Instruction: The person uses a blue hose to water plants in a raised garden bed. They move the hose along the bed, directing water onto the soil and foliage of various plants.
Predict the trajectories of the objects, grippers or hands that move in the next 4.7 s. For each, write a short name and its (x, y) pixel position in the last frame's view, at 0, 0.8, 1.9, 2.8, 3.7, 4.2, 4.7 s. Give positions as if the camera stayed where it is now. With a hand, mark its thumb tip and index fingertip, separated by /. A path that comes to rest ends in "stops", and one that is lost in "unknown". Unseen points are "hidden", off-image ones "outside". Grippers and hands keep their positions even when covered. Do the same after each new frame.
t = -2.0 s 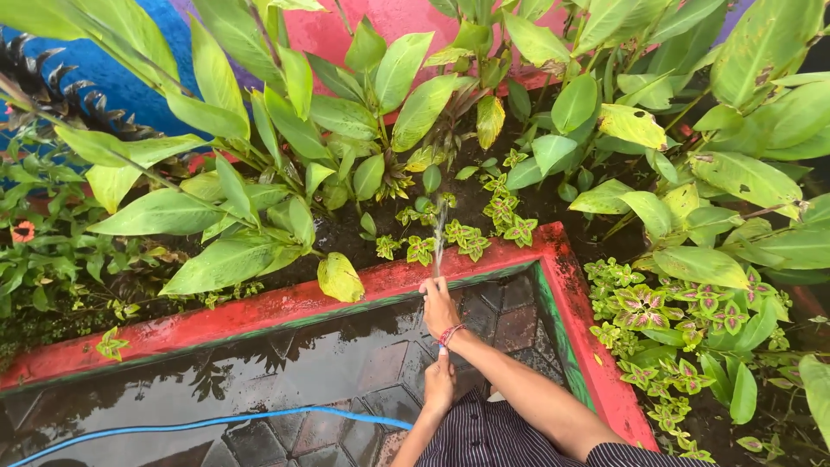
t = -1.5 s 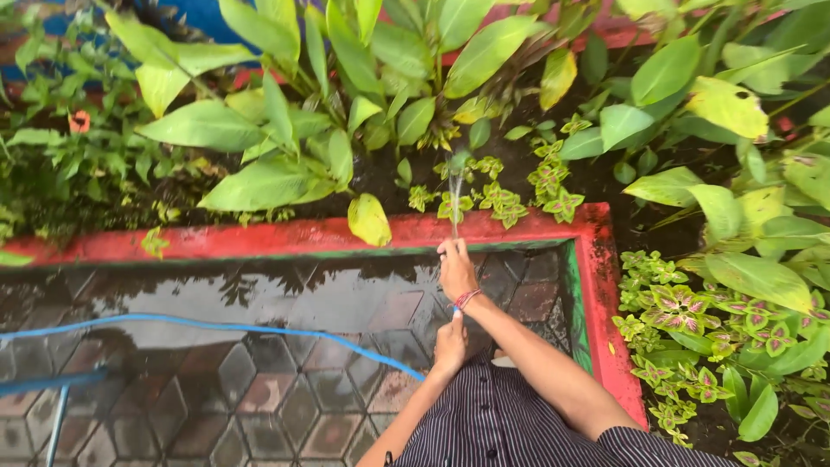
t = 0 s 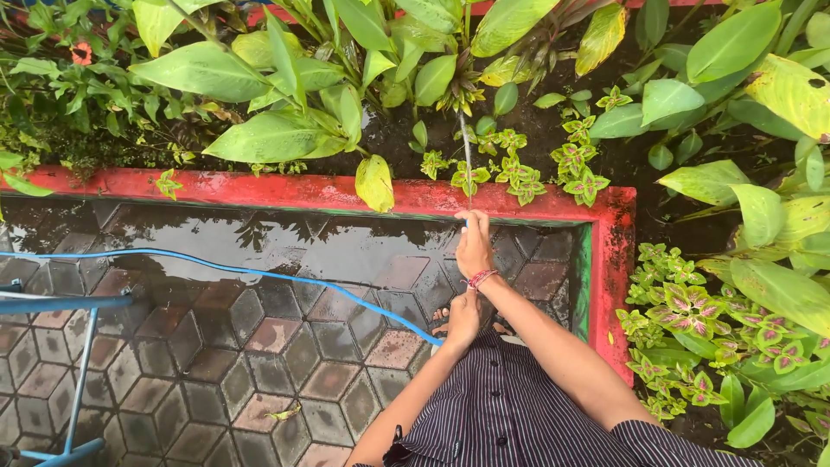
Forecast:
blue garden hose: (285, 276) (279, 277) (279, 277) (280, 280) (268, 282) (266, 282) (244, 285)
left hand: (470, 284)/(476, 313) (464, 287)/(471, 312) (460, 290)/(466, 316) (470, 293)/(475, 316) (456, 295)/(462, 320) (453, 296)/(459, 320) (428, 305)/(437, 328)
right hand: (467, 232)/(457, 217) (464, 235)/(455, 226) (461, 238)/(455, 236) (472, 246)/(467, 240) (454, 248)/(448, 244) (452, 249)/(446, 240) (415, 259)/(408, 251)

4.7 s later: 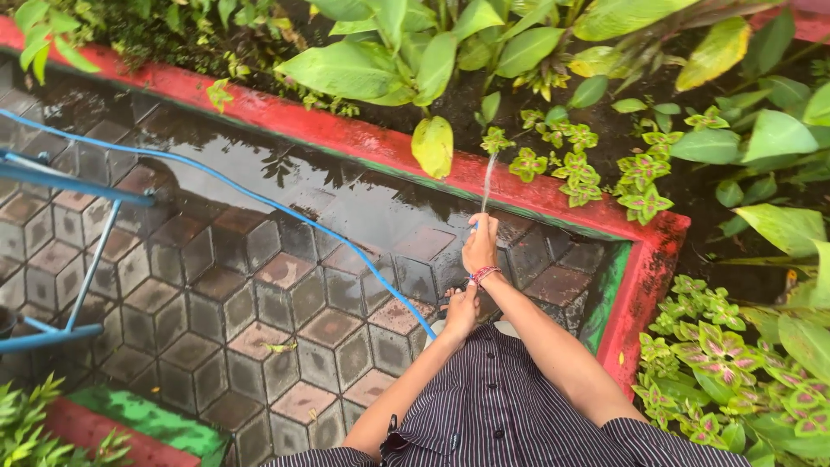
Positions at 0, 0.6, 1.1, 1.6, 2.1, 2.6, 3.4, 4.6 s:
right hand: (475, 233)/(471, 223) (459, 234)/(455, 222) (467, 230)/(464, 218) (473, 227)/(469, 216) (485, 224)/(484, 214) (486, 224)/(485, 213) (480, 230)/(478, 218) (475, 237)/(472, 225)

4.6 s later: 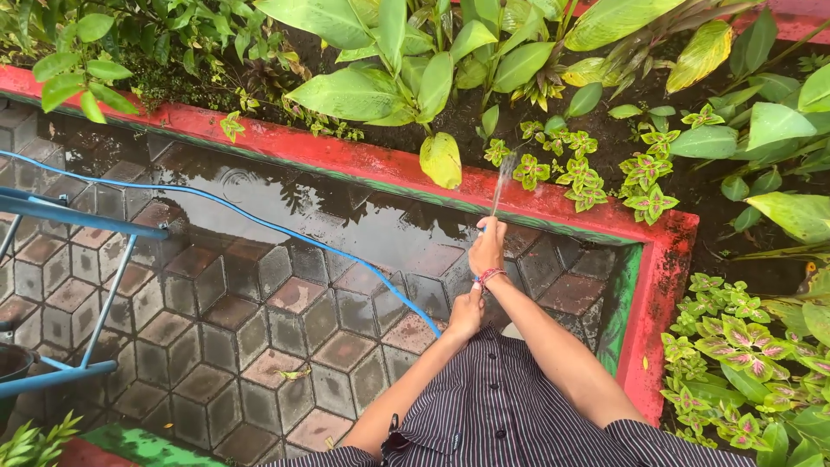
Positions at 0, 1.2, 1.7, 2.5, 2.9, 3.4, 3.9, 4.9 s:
blue garden hose: (301, 236) (295, 240) (297, 241) (297, 239) (297, 236) (303, 234) (310, 233) (318, 243)
left hand: (476, 286)/(481, 309) (473, 296)/(479, 319) (475, 295)/(479, 318) (474, 292)/(479, 314) (474, 286)/(478, 309) (481, 280)/(490, 302) (487, 276)/(496, 297) (496, 269)/(508, 292)
right hand: (485, 238)/(481, 226) (480, 248)/(475, 237) (481, 248)/(477, 238) (481, 243)/(478, 232) (481, 238)/(479, 228) (478, 243)/(474, 228) (473, 241)/(467, 223) (469, 233)/(468, 233)

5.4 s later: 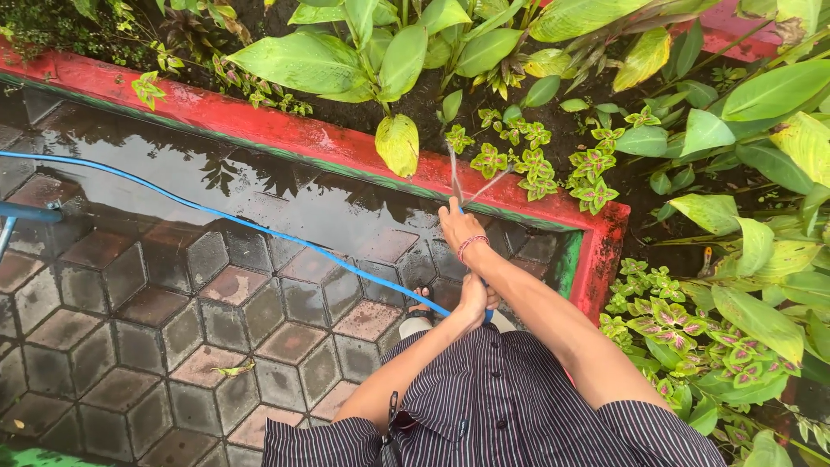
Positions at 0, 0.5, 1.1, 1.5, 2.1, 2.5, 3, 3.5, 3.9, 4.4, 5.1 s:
blue garden hose: (279, 235) (292, 234) (328, 228) (362, 213) (368, 222) (370, 210) (367, 220) (366, 215) (367, 221) (356, 220) (360, 222)
left hand: (478, 261)/(490, 284) (492, 256)/(503, 280) (539, 250)/(551, 273) (555, 230)/(563, 254) (566, 238)/(575, 262) (570, 239)/(579, 263) (575, 241)/(584, 265) (574, 243)/(583, 267) (573, 246)/(582, 269) (571, 250)/(579, 272) (575, 256)/(584, 279)
right hand: (451, 223)/(450, 223) (465, 217)/(463, 216) (515, 215)/(507, 207) (550, 176)/(558, 160) (553, 188)/(552, 183) (552, 191)/(553, 188) (550, 196)/(554, 195) (548, 200)/(550, 200) (551, 201)/(555, 201) (541, 211)/(543, 210) (538, 220)/(537, 219)

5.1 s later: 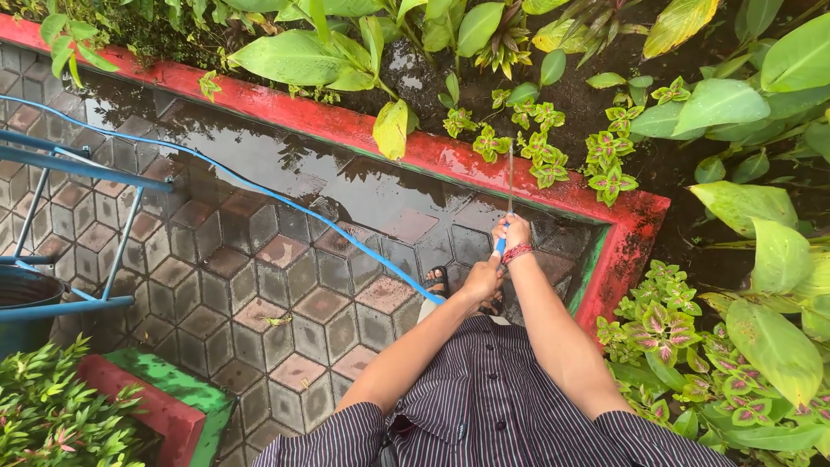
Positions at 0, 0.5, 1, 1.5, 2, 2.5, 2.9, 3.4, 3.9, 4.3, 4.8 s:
blue garden hose: (298, 206) (298, 205) (298, 204) (298, 205) (297, 203) (296, 203) (297, 203) (296, 204) (295, 202) (289, 197) (262, 175)
left hand: (497, 252)/(499, 276) (495, 253)/(497, 277) (492, 250)/(496, 273) (490, 247)/(493, 271) (490, 245)/(494, 269) (490, 243)/(494, 268) (490, 244)/(494, 268) (489, 242)/(493, 268) (475, 251)/(479, 274) (457, 243)/(460, 268) (419, 209)/(417, 230)
right hand: (505, 214)/(505, 212) (504, 214)/(508, 212) (500, 209)/(505, 207) (496, 205)/(501, 203) (496, 204)/(501, 202) (497, 201)/(501, 199) (497, 197)/(503, 195) (498, 196)/(504, 194) (483, 209)/(488, 208) (470, 208)/(475, 207) (451, 193)/(456, 193)

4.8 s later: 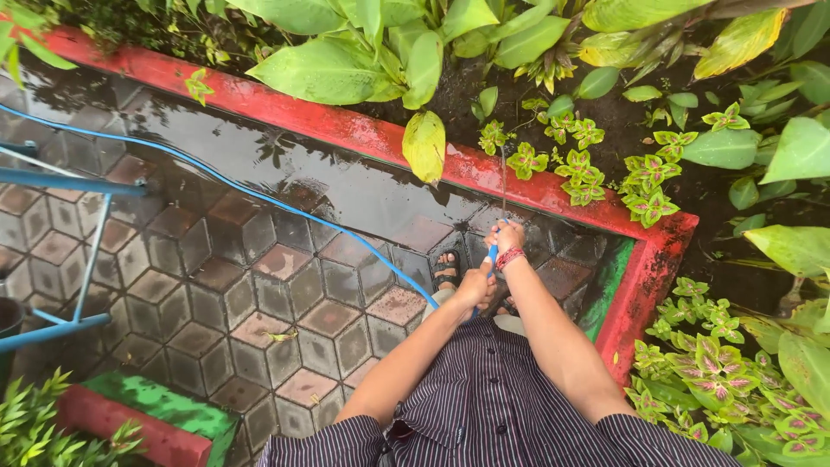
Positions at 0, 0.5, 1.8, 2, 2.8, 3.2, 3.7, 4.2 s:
blue garden hose: (296, 211) (281, 200) (281, 209) (282, 210) (290, 205) (299, 206) (308, 206) (312, 212)
left hand: (487, 257)/(490, 282) (482, 224)/(480, 251) (476, 232)/(473, 255) (481, 232)/(476, 256) (493, 239)/(489, 262) (518, 249)/(512, 273) (537, 254)/(527, 279) (551, 241)/(545, 270)
right hand: (497, 222)/(501, 220) (509, 177)/(512, 174) (506, 189)/(512, 188) (511, 191)/(517, 190) (520, 208)/(523, 208) (550, 216)/(554, 217) (570, 211)/(574, 210) (573, 188)/(579, 185)

